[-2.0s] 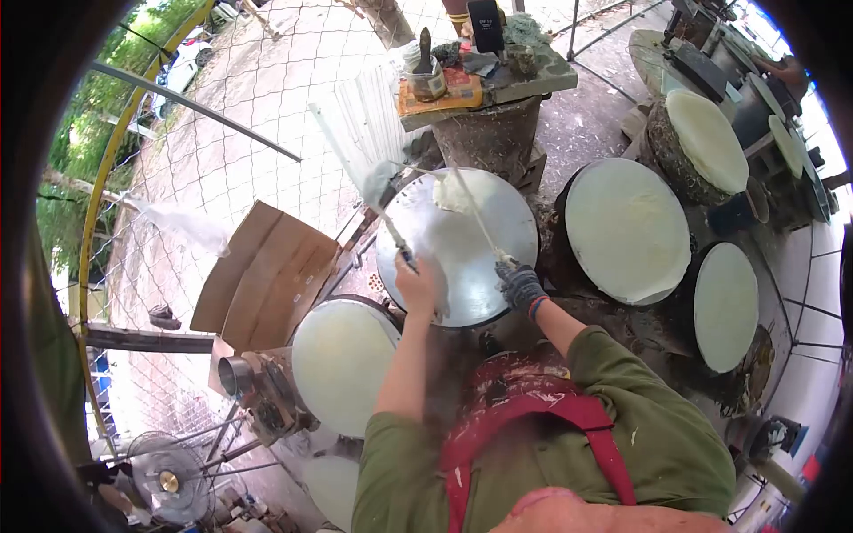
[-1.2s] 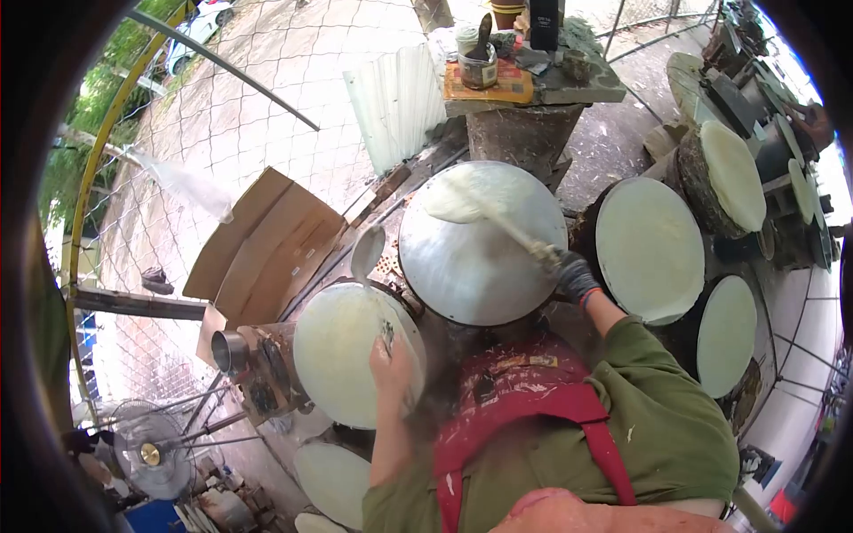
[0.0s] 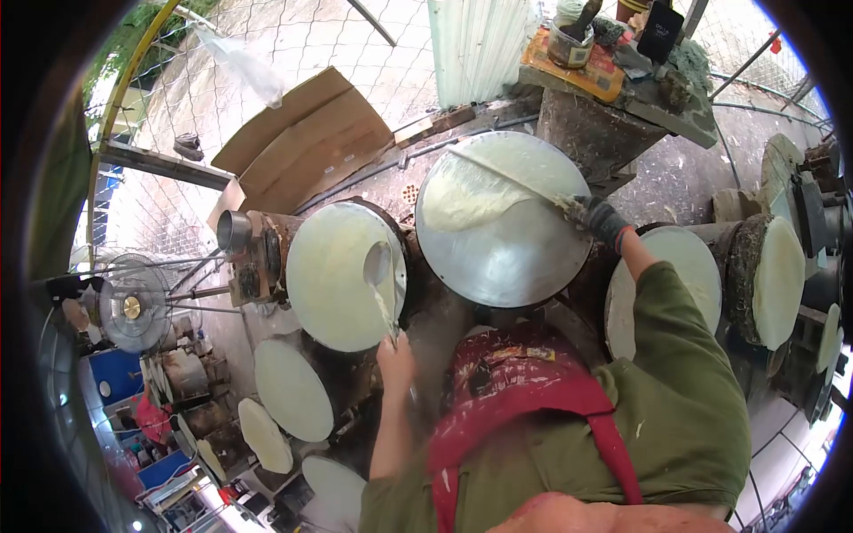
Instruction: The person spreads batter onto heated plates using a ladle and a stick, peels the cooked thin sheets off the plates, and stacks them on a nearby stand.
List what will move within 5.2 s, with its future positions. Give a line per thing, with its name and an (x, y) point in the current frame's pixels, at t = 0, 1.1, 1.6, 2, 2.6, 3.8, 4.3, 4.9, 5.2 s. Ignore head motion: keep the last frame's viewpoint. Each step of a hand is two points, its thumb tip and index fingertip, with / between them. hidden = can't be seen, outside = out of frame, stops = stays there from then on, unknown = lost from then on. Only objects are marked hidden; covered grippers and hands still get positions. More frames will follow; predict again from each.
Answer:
metal ladle: (382, 309) (375, 300) (340, 345) (384, 360) (412, 348) (500, 246) (438, 264) (498, 325) (551, 386)
long flat spreading stick: (520, 181) (444, 290) (467, 297) (498, 309) (554, 217) (534, 287) (521, 281) (601, 380) (639, 351)
thin round cooked sheet: (670, 273) (670, 273) (670, 273) (670, 273) (670, 273) (670, 273) (670, 273) (665, 309) (670, 311)
left hand: (401, 334)/(401, 340) (386, 352)/(386, 350) (358, 377)/(360, 380) (405, 392)/(408, 393) (429, 384)/(432, 387) (501, 261)/(501, 268) (426, 277)/(435, 282) (452, 351)/(474, 352) (510, 413)/(540, 418)
right hand: (561, 218)/(560, 222) (459, 312)/(452, 312) (494, 325)/(497, 319) (538, 333)/(541, 328) (581, 265)/(589, 263) (538, 328)/(533, 327) (522, 322)/(513, 323) (647, 392)/(650, 376) (688, 370)/(690, 354)

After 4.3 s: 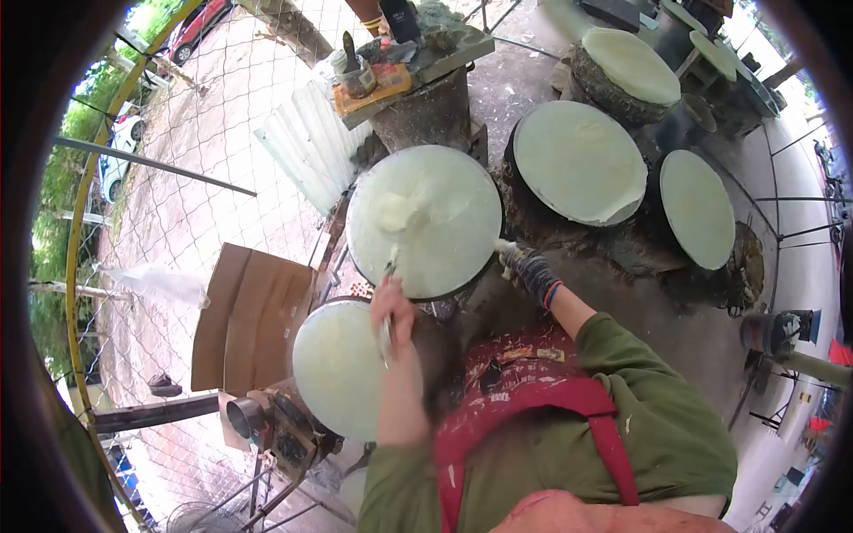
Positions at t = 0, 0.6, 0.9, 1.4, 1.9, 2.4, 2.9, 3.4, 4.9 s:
metal ladle: (392, 261) (457, 239) (525, 224) (540, 149) (628, 106) (642, 117) (561, 88) (510, 162) (537, 225)
long flat spreading stick: (464, 235) (587, 234) (581, 184) outside (694, 65) (688, 75) (624, 153) (592, 148) (595, 151)
thin round cooked sheet: (580, 161) (584, 160) (587, 157) (595, 28) (625, 69) stops
left hand: (393, 277)/(402, 275) (444, 282)/(460, 270) (519, 264)/(545, 249) (538, 180)/(559, 179) (635, 127)/(648, 131) (652, 133)/(653, 143) (578, 116)/(563, 107) (525, 195)/(520, 200) (562, 246)/(561, 254)
right hand: (493, 257)/(491, 267) (626, 206)/(615, 195) (629, 161)/(616, 152) (650, 10)/(651, 4) (673, 83)/(680, 86) (687, 108)/(686, 104) (630, 195)/(631, 190) (618, 200)/(616, 186) (630, 159)/(625, 159)

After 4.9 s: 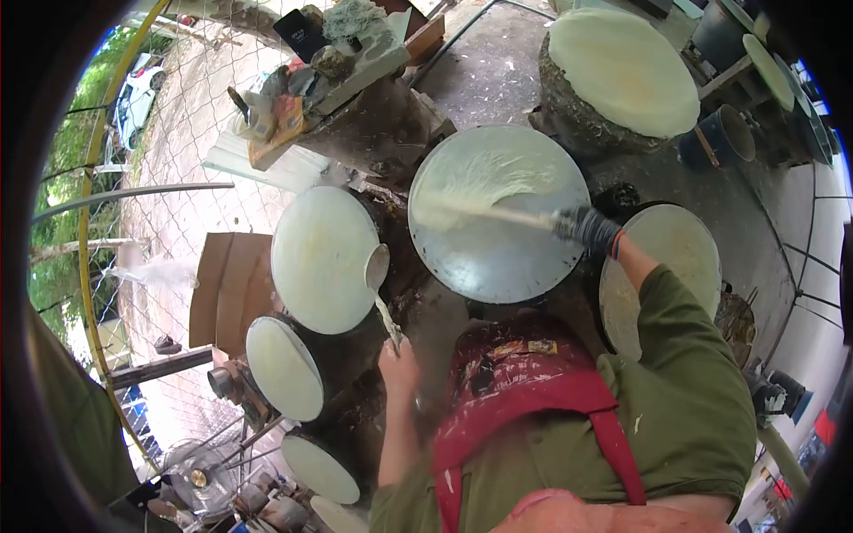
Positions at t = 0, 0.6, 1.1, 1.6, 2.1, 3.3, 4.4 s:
metal ladle: (385, 313) (412, 267) (419, 325) (339, 353) (387, 367) (419, 361) (465, 282)
long flat spreading stick: (500, 213) (492, 216) (487, 299) (509, 262) (538, 267) (594, 240) (515, 277)
left hand: (404, 340)/(407, 343) (415, 301)/(405, 300) (409, 365)/(407, 356) (356, 386)/(358, 384) (408, 400)/(413, 398) (441, 396)/(442, 395) (471, 294)/(475, 301)
right hand: (550, 230)/(548, 226) (552, 233)/(554, 228) (492, 337)/(485, 322) (495, 310)/(494, 317) (544, 321)/(547, 318) (577, 301)/(575, 294) (523, 330)/(522, 329)

